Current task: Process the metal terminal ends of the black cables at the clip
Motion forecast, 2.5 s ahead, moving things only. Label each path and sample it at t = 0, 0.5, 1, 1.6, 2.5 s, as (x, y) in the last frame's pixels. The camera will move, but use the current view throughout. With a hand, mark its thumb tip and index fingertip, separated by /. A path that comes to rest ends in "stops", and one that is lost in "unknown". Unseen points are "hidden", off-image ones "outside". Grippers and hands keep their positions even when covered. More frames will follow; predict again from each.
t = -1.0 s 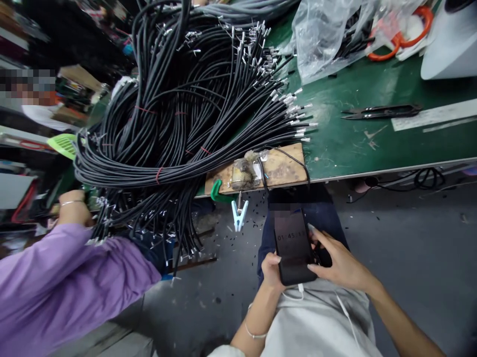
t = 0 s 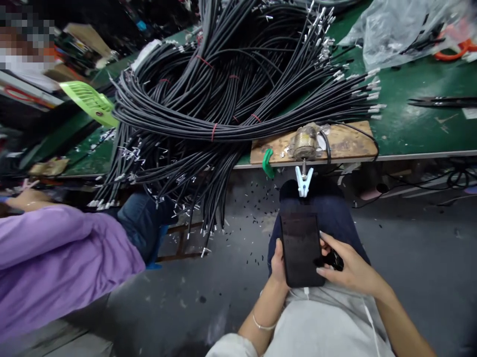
black smartphone: (302, 246) (278, 244) (280, 246) (286, 256) (269, 246)
left hand: (279, 238)/(320, 244) (258, 235)/(290, 235) (257, 237)/(295, 233) (260, 247)/(304, 244) (272, 261)/(273, 243)
right hand: (319, 268)/(312, 235) (294, 253)/(290, 226) (299, 245)/(295, 225) (305, 261)/(301, 234) (289, 266)/(287, 258)

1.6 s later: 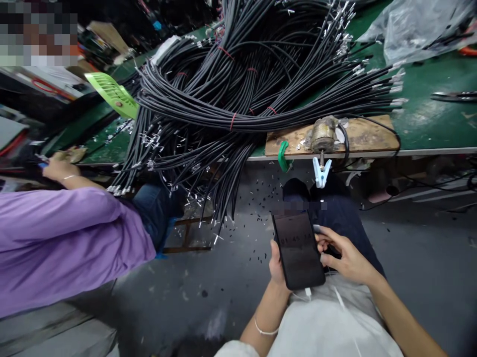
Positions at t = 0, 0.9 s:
black smartphone: (297, 249) (278, 240)
left hand: (273, 238)/(316, 238) (281, 254)/(281, 237)
right hand: (318, 255)/(312, 228) (297, 261)/(295, 254)

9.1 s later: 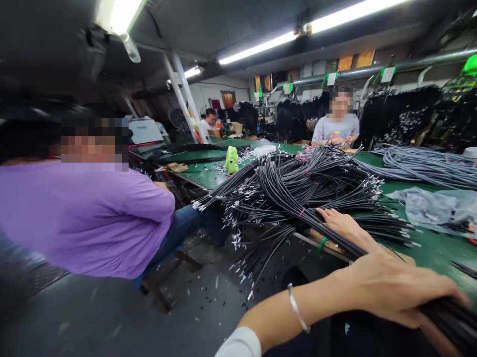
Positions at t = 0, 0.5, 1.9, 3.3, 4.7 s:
right hand: (321, 223)/(318, 211) (328, 223)/(327, 206) (349, 312)/(346, 314) (346, 303)/(345, 312) (351, 307)/(352, 308)

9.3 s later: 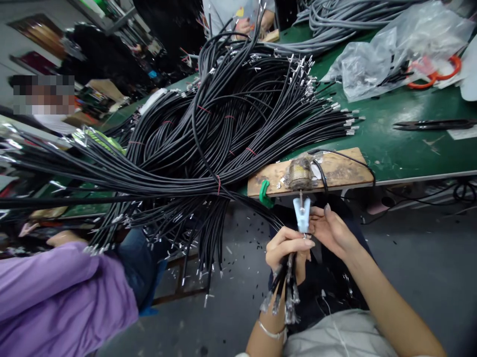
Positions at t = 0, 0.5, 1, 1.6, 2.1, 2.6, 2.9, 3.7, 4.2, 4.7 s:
bundle of black cables with red tie: (218, 184) (219, 189) (218, 188) (221, 192) (219, 191) (217, 196) (218, 191) stops
left hand: (309, 242)/(314, 245) (313, 273)/(301, 270) (316, 264)/(316, 257) (286, 257)/(290, 257) (285, 260)/(292, 260) unknown
right hand: (324, 205)/(304, 217) (323, 257)/(317, 261) (314, 278)/(307, 259) (289, 262)/(292, 242) (287, 262)/(291, 252) (296, 276)/(283, 270) (313, 268)/(312, 270) (308, 239)/(310, 242) (312, 231)/(312, 234) (315, 234)/(314, 238)

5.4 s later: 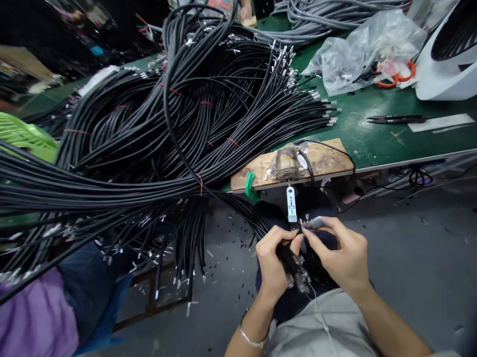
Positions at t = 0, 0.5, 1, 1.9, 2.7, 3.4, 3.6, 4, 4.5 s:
bundle of black cables with red tie: (200, 184) (201, 184) (201, 186) (199, 188) (200, 188) (198, 189) (202, 191) (184, 175) (195, 136)
left hand: (301, 235)/(300, 240) (299, 235)/(303, 245) (287, 233)/(289, 249) (297, 240)/(293, 243) (294, 228)/(292, 231) (299, 247)/(308, 252) (312, 268)/(309, 264) (255, 301)/(266, 293) (311, 282)/(321, 266)
right hand: (309, 230)/(312, 227) (305, 226)/(314, 224) (296, 232)/(309, 226) (294, 227)/(303, 237) (298, 190)/(284, 206) (314, 255)/(318, 256) (243, 244)/(238, 236) (168, 172)/(167, 163) (199, 139)/(203, 111)

